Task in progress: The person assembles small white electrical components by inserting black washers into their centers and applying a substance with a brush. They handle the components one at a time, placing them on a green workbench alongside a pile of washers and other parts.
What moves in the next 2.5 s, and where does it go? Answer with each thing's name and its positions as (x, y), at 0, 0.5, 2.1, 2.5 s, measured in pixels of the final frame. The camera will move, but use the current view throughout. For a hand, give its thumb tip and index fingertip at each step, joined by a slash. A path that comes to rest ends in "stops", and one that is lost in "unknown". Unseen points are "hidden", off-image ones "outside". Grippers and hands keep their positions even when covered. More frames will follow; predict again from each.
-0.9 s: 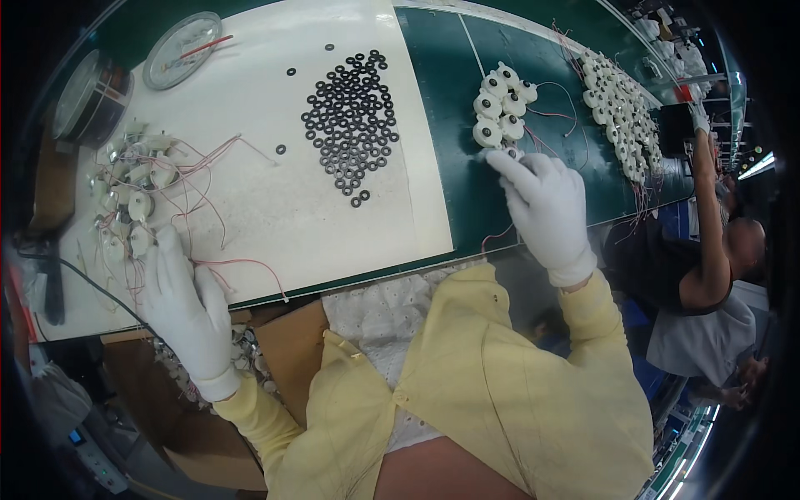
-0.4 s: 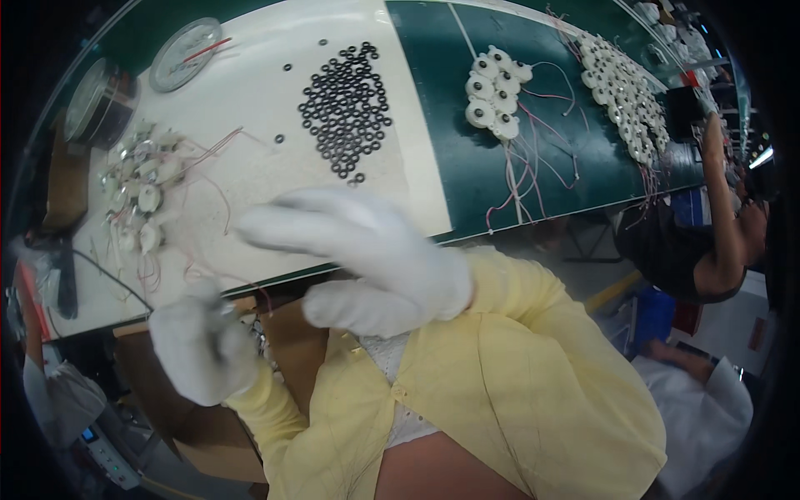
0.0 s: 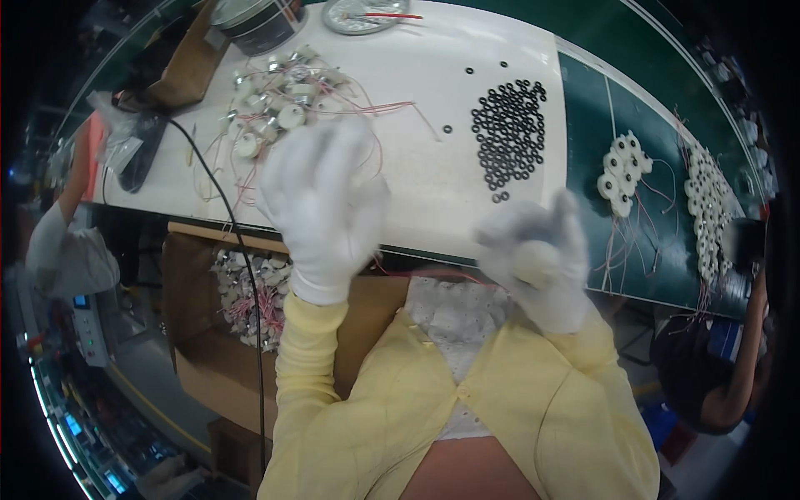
white round component with red wires: (535, 262) (548, 211) (539, 202) (534, 199)
white round component with red wires: (360, 175) (328, 159) hidden (348, 173)
small black washer: (505, 196) (505, 196) hidden (521, 179)
left hand: (364, 164)/(361, 131) (335, 167)/(322, 145) (371, 182)/(347, 150) (351, 179)/(341, 150)
right hand: (560, 199)/(481, 238) (548, 214)/(551, 185) (544, 200)/(543, 173) (541, 210)/(537, 179)

